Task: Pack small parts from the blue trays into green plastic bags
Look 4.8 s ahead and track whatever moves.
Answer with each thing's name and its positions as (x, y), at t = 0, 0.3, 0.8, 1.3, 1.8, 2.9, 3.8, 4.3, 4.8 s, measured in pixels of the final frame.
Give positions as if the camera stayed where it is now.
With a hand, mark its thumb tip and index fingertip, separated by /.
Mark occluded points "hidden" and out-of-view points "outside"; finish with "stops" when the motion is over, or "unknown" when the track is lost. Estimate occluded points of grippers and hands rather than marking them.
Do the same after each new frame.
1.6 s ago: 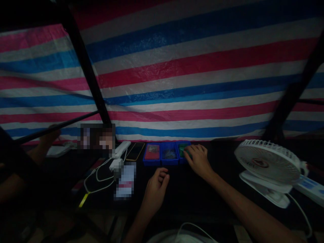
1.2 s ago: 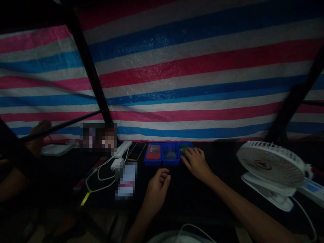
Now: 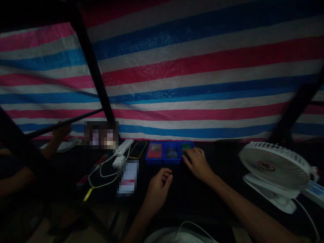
left hand: (171, 176)/(172, 173) (172, 176)/(173, 173) (172, 176)/(173, 174) (168, 176)/(170, 170) (169, 177)/(170, 166) (170, 176)/(170, 167) (170, 176)/(169, 160) (171, 177)/(169, 161) (173, 180)/(174, 164)
right hand: (184, 156)/(182, 153) (184, 156)/(182, 153) (180, 163)/(175, 160) (181, 160)/(178, 158) (181, 159)/(179, 156) (182, 160)/(178, 159) (182, 160)/(178, 160) (182, 161)/(178, 160) (196, 148)/(198, 146)

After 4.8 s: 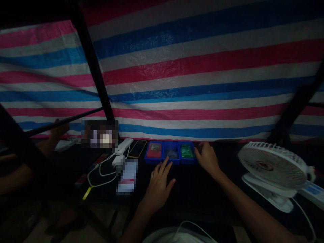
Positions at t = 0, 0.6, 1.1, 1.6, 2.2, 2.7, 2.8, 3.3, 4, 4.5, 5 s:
blue plastic tray: (171, 153) (172, 159) (171, 161) (174, 160) (179, 153) (178, 153) (179, 153) (182, 152) stops
blue plastic tray: (188, 153) (189, 152) (191, 154) (193, 157) (198, 155) (198, 154) (197, 155) (197, 154) (196, 152) (199, 151) (200, 151)
bunch of green plastic bags: (187, 151) (188, 151) (190, 153) (193, 157) (197, 154) (197, 154) (197, 155) (196, 155) (190, 157) (192, 158) (194, 162)
bunch of clear plastic bags: (172, 154) (173, 160) (171, 162) (174, 160) (179, 155) (180, 155) (180, 155) hidden hidden hidden hidden
left hand: (173, 178)/(174, 163) (171, 175)/(171, 161) (172, 176)/(166, 163) (181, 173)/(168, 156) (181, 162)/(177, 157) (181, 163)/(182, 155) (182, 164)/(183, 155) (187, 167)/(189, 155) (187, 165)/(182, 147) (185, 164)/(182, 144) (179, 164)/(186, 149)
right hand: (196, 148)/(198, 146) (196, 149)/(198, 154) (198, 150)/(199, 151) (198, 152)/(198, 152) (202, 150)/(201, 150) (204, 149)/(204, 149) (203, 149)/(203, 149) (198, 147)/(200, 144) (194, 153)/(198, 144) (198, 157)/(201, 146) (201, 161)/(203, 146)

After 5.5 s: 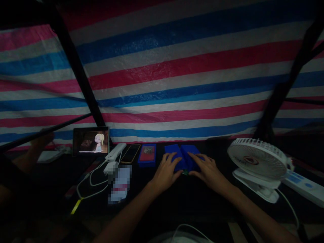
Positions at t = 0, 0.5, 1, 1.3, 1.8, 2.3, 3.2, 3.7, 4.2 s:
blue plastic tray: (175, 158) (179, 161) (180, 165) (180, 167) (179, 164) (172, 151) (166, 148) (162, 146) (163, 147)
blue plastic tray: (192, 158) (196, 161) (198, 164) (198, 166) (200, 159) (194, 149) (183, 144) (179, 147) (176, 146)
bunch of green plastic bags: (185, 173) hidden hidden hidden (197, 174) stops
left hand: (181, 171)/(183, 159) (187, 176)/(188, 159) (189, 182)/(189, 166) (191, 186)/(192, 165) (187, 180)/(185, 159) (181, 160)/(170, 144) (172, 148)/(164, 143) (168, 149)/(168, 143) (167, 150)/(166, 144)
right hand: (191, 170)/(188, 154) (195, 175)/(192, 160) (195, 178)/(194, 168) (196, 182)/(193, 172) (200, 166)/(201, 158) (207, 143)/(201, 143) (190, 139)/(195, 144) (189, 142)/(189, 147) (183, 144)/(185, 148)

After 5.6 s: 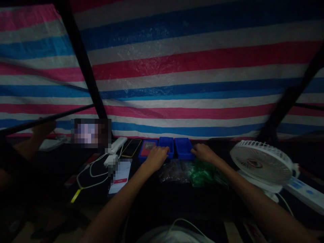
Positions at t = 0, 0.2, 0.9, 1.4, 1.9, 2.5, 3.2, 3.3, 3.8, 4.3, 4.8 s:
blue plastic tray: (148, 150) (148, 150) (148, 150) (149, 148) (149, 151) (151, 149) (172, 168) (174, 170) (176, 171) (173, 165) (168, 158)
blue plastic tray: (166, 148) (166, 146) (169, 146) (173, 146) stops
stack of red plastic bags: (147, 148) (147, 148) (147, 148) (151, 146) (150, 149) (152, 150) hidden hidden hidden (170, 170) (170, 170)
left hand: (167, 155)/(169, 153) (169, 153)/(169, 152) (172, 154)/(177, 153) (160, 149)/(150, 141) (148, 144)/(142, 147) (151, 145)/(144, 141) (172, 179)/(176, 166) (177, 183)/(177, 167) (176, 182)/(176, 163) (173, 173)/(172, 155) (168, 163)/(165, 146)
right hand: (191, 150)/(194, 155) (190, 147)/(192, 152) (192, 148)/(194, 153) (194, 144)/(196, 146) (194, 142)/(196, 145) (194, 145)/(196, 148) stops

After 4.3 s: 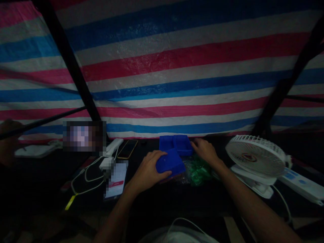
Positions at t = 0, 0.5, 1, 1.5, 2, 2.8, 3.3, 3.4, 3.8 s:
blue plastic tray: (169, 164) (164, 158) (146, 145) (148, 151) (150, 148) stops
stack of red plastic bags: (175, 177) (175, 177) (175, 177) (175, 177) (175, 177) (175, 177) (169, 168) stops
left hand: (169, 173)/(167, 154) (164, 163)/(160, 146) (141, 140)/(145, 142) (142, 143)/(136, 139) (154, 150)/(153, 149) (161, 151)/(162, 148) (170, 177)/(171, 161) stops
right hand: (191, 142)/(194, 146) (192, 142)/(194, 146) (192, 142)/(194, 145) (191, 142)/(194, 145) (186, 145)/(186, 145) (181, 149)/(176, 144) (177, 155)/(173, 154) (173, 165)/(171, 164) (171, 171)/(174, 171)

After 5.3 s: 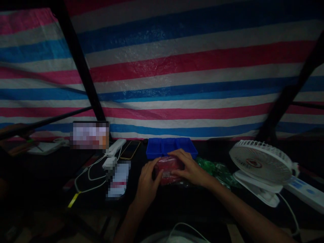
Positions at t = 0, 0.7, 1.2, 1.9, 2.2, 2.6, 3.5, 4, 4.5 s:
single red plastic bag: (167, 165) (166, 163) (163, 164) (165, 163) (163, 161) (165, 159) (161, 158) stops
left hand: (161, 170)/(160, 159) (160, 163)/(160, 165) (159, 164)/(159, 164) (155, 168)/(158, 164) (153, 170)/(159, 161) (155, 168)/(153, 159) (157, 171)/(160, 163) stops
right hand: (171, 171)/(168, 155) (170, 159)/(169, 153) (169, 163)/(167, 152) (174, 159)/(170, 159) (178, 156)/(171, 156) (173, 157)/(174, 148) (174, 156)/(171, 156) (173, 156)/(174, 154) (175, 155)/(172, 153)

